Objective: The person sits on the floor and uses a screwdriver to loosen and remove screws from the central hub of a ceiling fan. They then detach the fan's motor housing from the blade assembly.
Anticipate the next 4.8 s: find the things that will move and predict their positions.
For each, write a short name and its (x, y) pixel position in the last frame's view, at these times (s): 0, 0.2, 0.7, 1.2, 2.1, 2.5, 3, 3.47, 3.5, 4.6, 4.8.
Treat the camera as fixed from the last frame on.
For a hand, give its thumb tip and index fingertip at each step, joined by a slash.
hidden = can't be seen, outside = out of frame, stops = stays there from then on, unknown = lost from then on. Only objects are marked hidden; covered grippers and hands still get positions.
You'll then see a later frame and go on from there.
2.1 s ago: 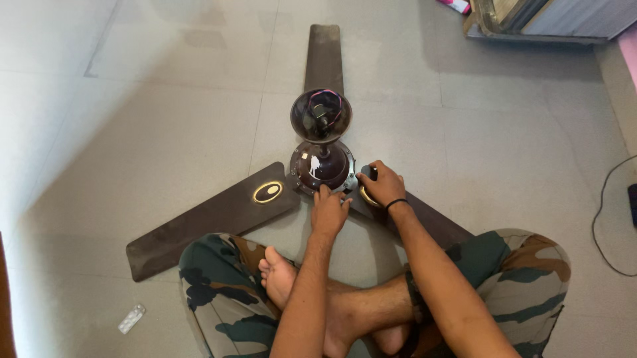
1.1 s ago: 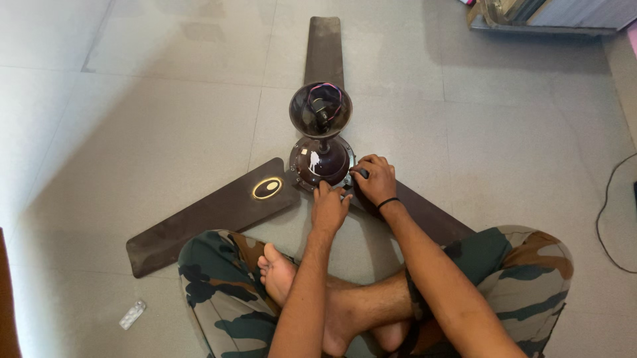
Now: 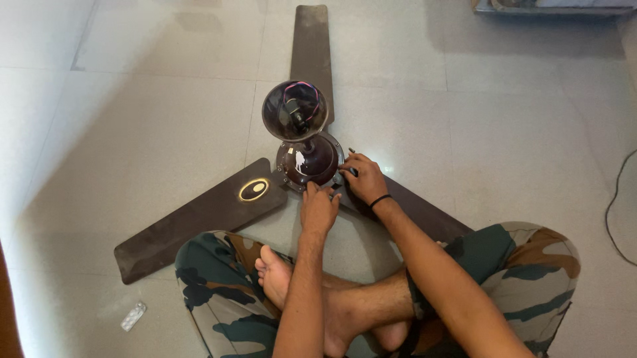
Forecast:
stubby dark-handled screwdriver: (351, 171) (350, 171) (349, 174) (351, 169) (376, 163) (376, 156) (354, 171) (353, 173) (353, 174) (347, 180) (345, 179)
small dark screw: (351, 150) (351, 150) (351, 150) (347, 151) (365, 146) (373, 144) stops
right hand: (342, 171)/(341, 165) (341, 172)/(341, 168) (342, 172)/(342, 168) (348, 157)/(345, 155) (366, 161)/(378, 153) (365, 157)/(374, 147) (346, 172)/(346, 165) (344, 173)/(344, 170) (344, 173)/(344, 170) (339, 183)/(340, 178) (338, 183)/(340, 179)

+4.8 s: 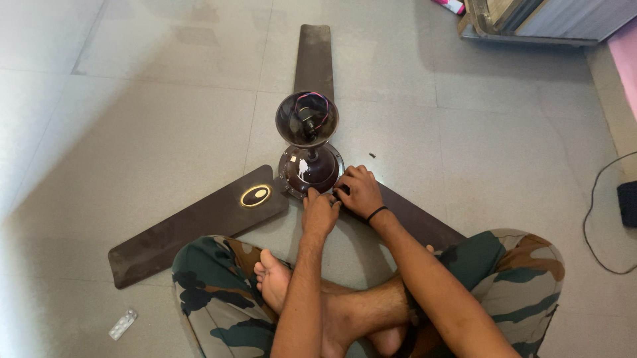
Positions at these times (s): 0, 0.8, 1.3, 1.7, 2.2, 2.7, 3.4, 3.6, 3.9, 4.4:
stubby dark-handled screwdriver: (343, 188) hidden hidden hidden (357, 177) hidden hidden hidden hidden hidden
right hand: (337, 191)/(339, 187) (335, 192)/(340, 183) (339, 198)/(342, 185) (340, 190)/(344, 186) (350, 179)/(354, 174) (349, 178)/(352, 172) (347, 177)/(351, 175) (347, 182)/(353, 178) (341, 189)/(347, 182) (346, 192)/(348, 181)

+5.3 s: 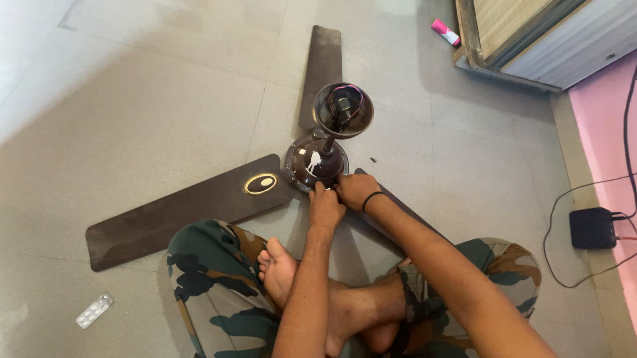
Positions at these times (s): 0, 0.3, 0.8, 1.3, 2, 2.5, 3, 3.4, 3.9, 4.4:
left hand: (342, 205)/(337, 195) (348, 206)/(337, 194) (348, 205)/(337, 196) (348, 205)/(338, 198) (350, 206)/(338, 202) (351, 206)/(337, 200) (352, 207)/(338, 200) (353, 206)/(339, 199) (358, 203)/(345, 199) (360, 202)/(350, 198)
right hand: (336, 186)/(345, 183) (339, 188)/(345, 184) (338, 183)/(342, 183) (340, 184)/(345, 182) (348, 176)/(355, 175) (351, 182)/(350, 175) (350, 179)/(351, 175) (347, 177)/(349, 174) (338, 135)/(339, 135) (334, 136)/(337, 130)

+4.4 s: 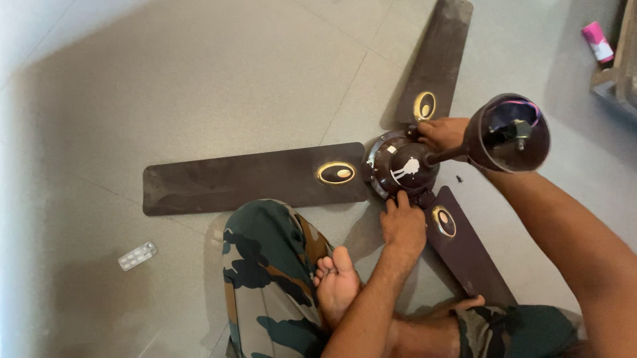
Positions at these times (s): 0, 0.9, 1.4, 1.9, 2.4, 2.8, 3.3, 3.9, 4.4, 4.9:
left hand: (423, 227)/(412, 217) (427, 226)/(416, 216) (420, 228)/(415, 218) (420, 223)/(416, 215) (421, 227)/(414, 217) (420, 223)/(416, 213) (420, 225)/(416, 215) (420, 223)/(417, 216) (425, 229)/(419, 208) (423, 217)/(418, 205)
right hand: (420, 143)/(424, 136) (425, 139)/(427, 134) (439, 151)/(425, 133) (433, 141)/(434, 133) (426, 135)/(430, 132) (426, 135)/(429, 131) (419, 130)/(417, 129) (422, 133)/(418, 127) (427, 209)/(424, 201) (379, 176)/(375, 170)

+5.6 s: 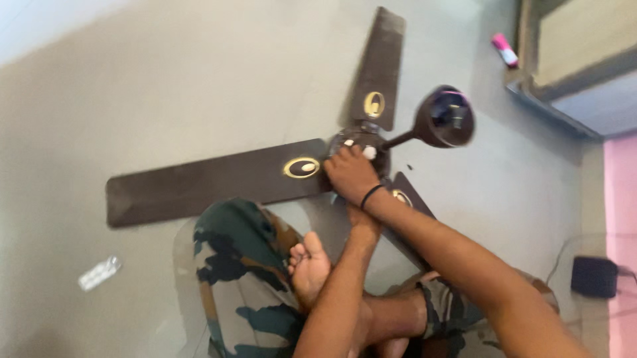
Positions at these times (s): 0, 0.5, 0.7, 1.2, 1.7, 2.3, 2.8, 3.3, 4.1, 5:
stubby dark-handled screwdriver: hidden hidden hidden hidden (399, 193) (395, 183) (402, 187) (418, 187) (385, 192) hidden
brown dome cover with white mark: (370, 152) (370, 152) (370, 152) (370, 152) (370, 152) (373, 159) (378, 157) (388, 152) (369, 159) (381, 151)
left hand: (380, 198)/(371, 184) (361, 202)/(354, 189) (360, 203)/(352, 189) (357, 205)/(351, 189) (380, 207)/(367, 196) (385, 181)/(361, 149) (382, 176)/(363, 147) (391, 168)/(372, 141) (346, 184)/(342, 170) (405, 151)/(385, 133)
right hand: (333, 172)/(335, 168) (335, 163)/(335, 164) (336, 167)/(335, 165) (336, 175)/(336, 175) (394, 192)/(396, 181) (390, 185)/(394, 165) (396, 188)/(401, 166) (406, 186)/(413, 164) (370, 199)/(389, 172) (372, 196)/(388, 171)

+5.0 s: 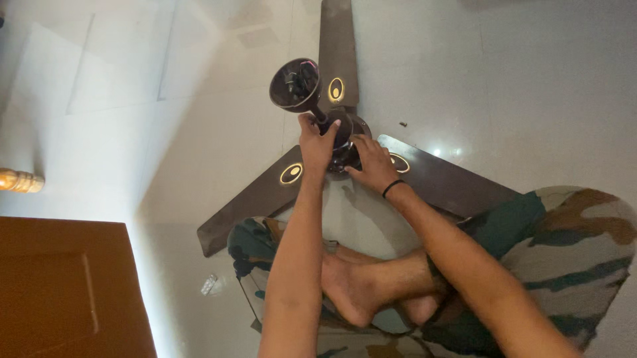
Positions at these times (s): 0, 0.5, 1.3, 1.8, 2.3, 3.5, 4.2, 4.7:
left hand: (338, 122)/(316, 118) (335, 116)/(324, 124) (332, 115)/(315, 130) (327, 112)/(322, 135) (324, 121)/(312, 131) (328, 143)/(313, 131) (332, 141)/(318, 130) (332, 142)/(331, 140)
right hand: (348, 172)/(353, 141) (342, 157)/(355, 129) (343, 145)/(349, 117) (344, 139)/(348, 106) (347, 129)/(357, 118) (344, 145)/(342, 142) stops

